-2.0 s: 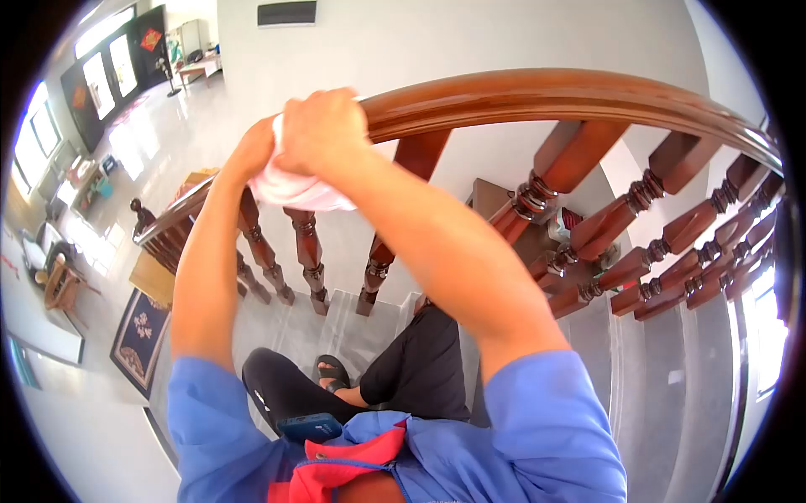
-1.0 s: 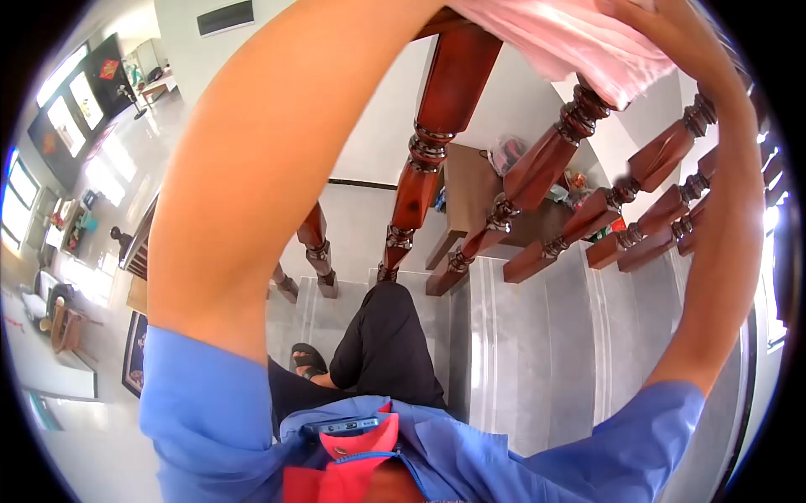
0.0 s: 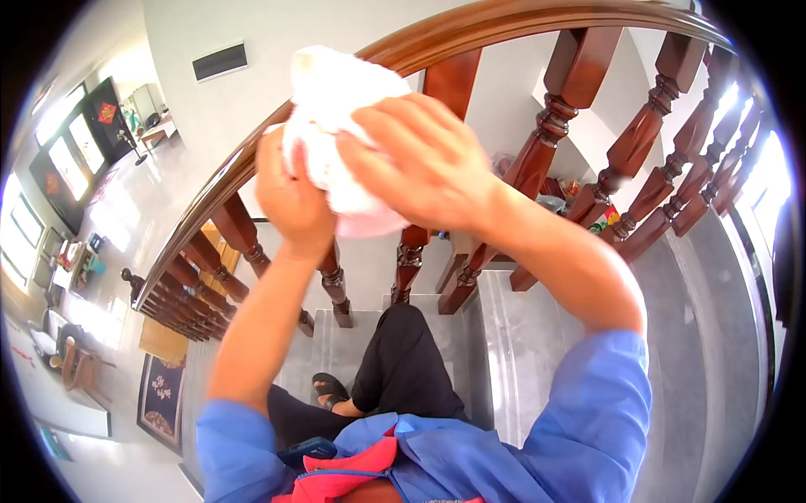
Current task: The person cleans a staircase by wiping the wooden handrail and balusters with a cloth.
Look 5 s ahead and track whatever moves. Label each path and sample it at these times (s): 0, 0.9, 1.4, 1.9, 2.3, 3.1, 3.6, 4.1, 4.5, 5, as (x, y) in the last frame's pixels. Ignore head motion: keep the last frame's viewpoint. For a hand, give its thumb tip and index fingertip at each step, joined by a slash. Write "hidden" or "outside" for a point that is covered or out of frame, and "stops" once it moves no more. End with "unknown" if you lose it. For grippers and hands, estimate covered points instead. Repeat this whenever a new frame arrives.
pink cleaning cloth: (343, 132) (535, 163) (465, 278) (437, 171) (435, 159) (410, 188) (435, 67) (321, 132) (323, 96) (626, 17)
left hand: (299, 135)/(307, 120) (522, 138)/(524, 133) (452, 260)/(454, 262) (377, 145)/(381, 137) (397, 124)/(414, 125) (376, 159)/(333, 146) (397, 7)/(401, 28) (284, 116)/(292, 128) (281, 105)/(286, 101) (632, 38)/(590, 11)
right hand: (378, 168)/(357, 139) (535, 145)/(543, 129) (464, 266)/(469, 254) (450, 164)/(484, 137) (418, 134)/(426, 110) (428, 222)/(436, 199) (403, 5)/(446, 8) (286, 106)/(336, 90) (307, 122)/(329, 74) (627, 6)/outside

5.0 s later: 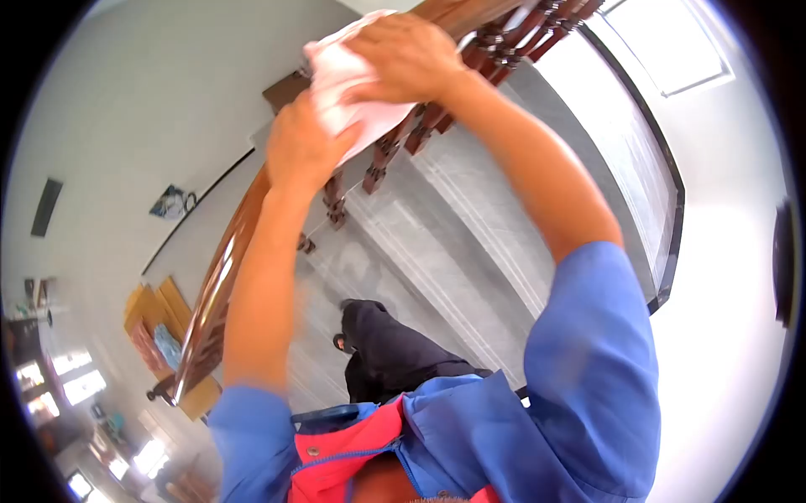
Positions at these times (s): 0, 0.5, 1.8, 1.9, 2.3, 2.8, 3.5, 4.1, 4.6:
left hand: (359, 122)/(317, 95) (353, 131)/(323, 124) unknown
right hand: (351, 92)/(353, 45) (381, 74)/(398, 53) unknown

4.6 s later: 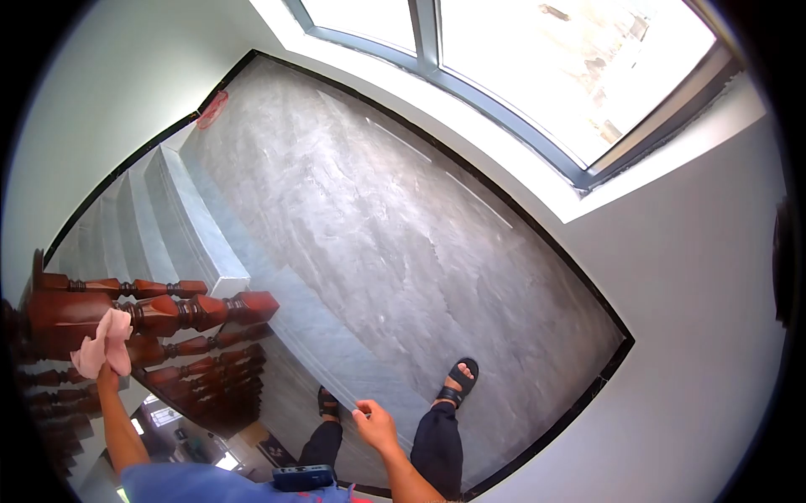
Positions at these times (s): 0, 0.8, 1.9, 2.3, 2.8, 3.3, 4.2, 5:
pink cleaning cloth: (105, 346) (108, 353) (61, 248) (367, 399) (412, 404) (419, 377) (401, 391) (371, 426)
left hand: (114, 352)/(105, 349) (116, 334)/(108, 329) (284, 316)/(268, 278) (364, 426)/(355, 404) (377, 419)/(359, 409) (367, 401)/(346, 387) (393, 404)/(373, 397) (360, 434)/(346, 427)
right hand: (355, 408)/(360, 400) (347, 405)/(349, 401) (421, 347)/(419, 343) (404, 369)/(390, 370) (430, 364)/(407, 358) (484, 345)/(456, 329) (426, 352)/(421, 352) (384, 409)/(381, 407)

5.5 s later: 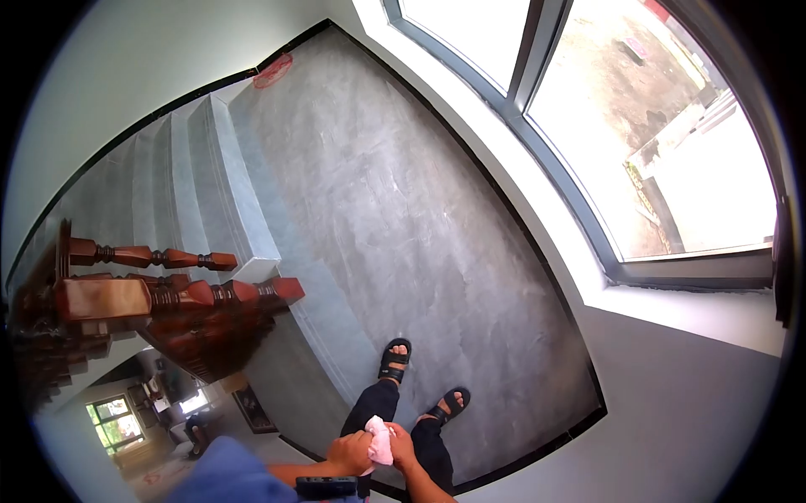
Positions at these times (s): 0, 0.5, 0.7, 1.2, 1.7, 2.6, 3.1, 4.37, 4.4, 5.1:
pink cleaning cloth: (379, 441) (383, 442) (386, 452) (137, 395) hidden (30, 313) (92, 340) (162, 346) (163, 347) (175, 356)
left hand: (379, 452)/(370, 443) (387, 450)/(373, 442) (387, 457)/(368, 439) (119, 391)/(96, 368) unknown
right hand: (383, 425)/(378, 423) (384, 421)/(377, 418) (397, 428)/(399, 430) (129, 326)/(155, 321) unknown

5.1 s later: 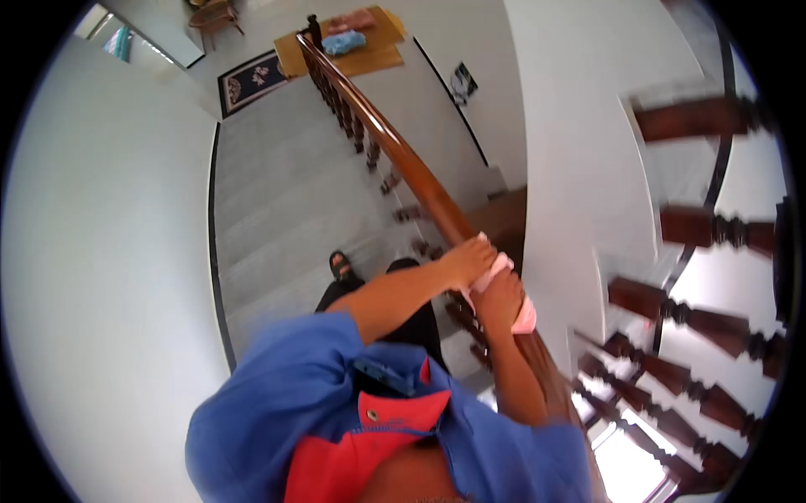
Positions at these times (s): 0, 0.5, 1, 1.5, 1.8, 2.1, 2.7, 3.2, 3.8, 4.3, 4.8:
pink cleaning cloth: (501, 279) (469, 235) (450, 210) (427, 179) (409, 158) (391, 135) (364, 93) (356, 92) (353, 90) stops
left hand: (476, 277)/(494, 256) (447, 230)/(463, 210) (429, 209)/(449, 191) (408, 179)/(425, 165) (392, 161)/(410, 144) (374, 136)/(391, 120) (349, 98)/(365, 84) (272, 133)/(266, 135) (314, 150)/(314, 150) (298, 160)/(295, 161) (279, 160)/(278, 165)
right hand: (477, 283)/(501, 270) (448, 238)/(471, 220) (433, 212)/(454, 198) (408, 184)/(431, 167) (394, 160)/(414, 143) (383, 141)/(398, 126) (355, 98)/(368, 85) (351, 100)/(367, 84) (349, 98)/(363, 82) stops

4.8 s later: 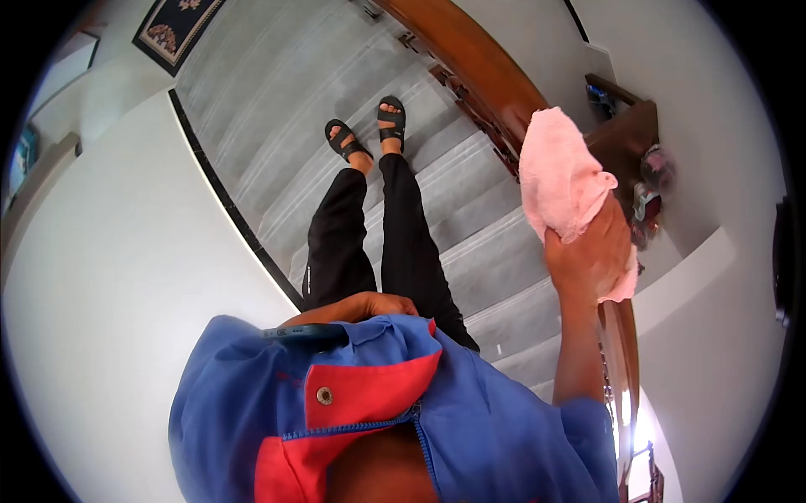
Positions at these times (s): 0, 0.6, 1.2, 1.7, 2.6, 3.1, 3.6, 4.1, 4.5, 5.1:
pink cleaning cloth: (569, 195) (592, 209) (588, 190) (480, 200) (514, 169) (486, 91) (483, 135) (538, 214) (549, 218) (562, 239)
left hand: (416, 326)/(418, 332) (394, 99)/(390, 97) (370, 103)/(363, 91) (419, 152)/(432, 111) (500, 173)/(525, 142) (479, 90)/(485, 81) (473, 127)/(468, 116) (529, 208)/(546, 199) (533, 248)/(556, 222) (554, 229)/(573, 213)
right hand: (561, 218)/(607, 183) (568, 193)/(609, 158) (581, 217)/(629, 193) (500, 219)/(508, 233) (567, 195)/(594, 192) (515, 99)/(513, 77) (500, 143)/(507, 134) (548, 234)/(567, 236) (564, 212)/(560, 189) (563, 270)/(593, 267)

